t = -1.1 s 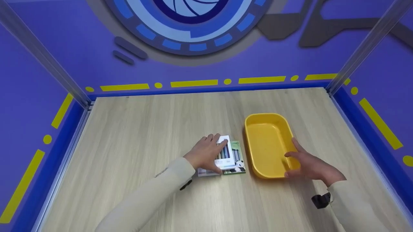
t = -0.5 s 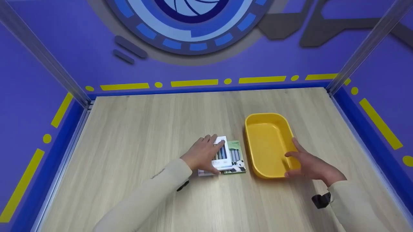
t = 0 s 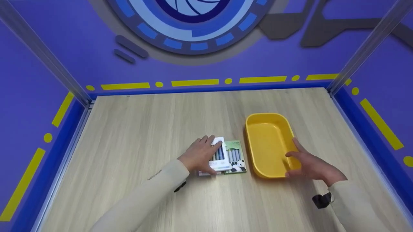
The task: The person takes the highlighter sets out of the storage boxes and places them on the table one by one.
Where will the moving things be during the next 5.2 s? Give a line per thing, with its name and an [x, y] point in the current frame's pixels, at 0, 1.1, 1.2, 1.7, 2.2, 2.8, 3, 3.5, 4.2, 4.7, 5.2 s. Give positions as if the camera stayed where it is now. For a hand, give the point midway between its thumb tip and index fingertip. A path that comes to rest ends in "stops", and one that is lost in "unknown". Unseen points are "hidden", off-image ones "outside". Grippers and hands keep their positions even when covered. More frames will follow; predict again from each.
white highlighter box: [217, 154] [211, 156] [210, 156] [204, 157] [200, 158] [194, 155] [193, 154] [189, 154] [187, 157] [185, 159] [184, 159]
left hand: [222, 160] [216, 162] [215, 162] [209, 164] [206, 164] [199, 161] [198, 160] [194, 160] unknown

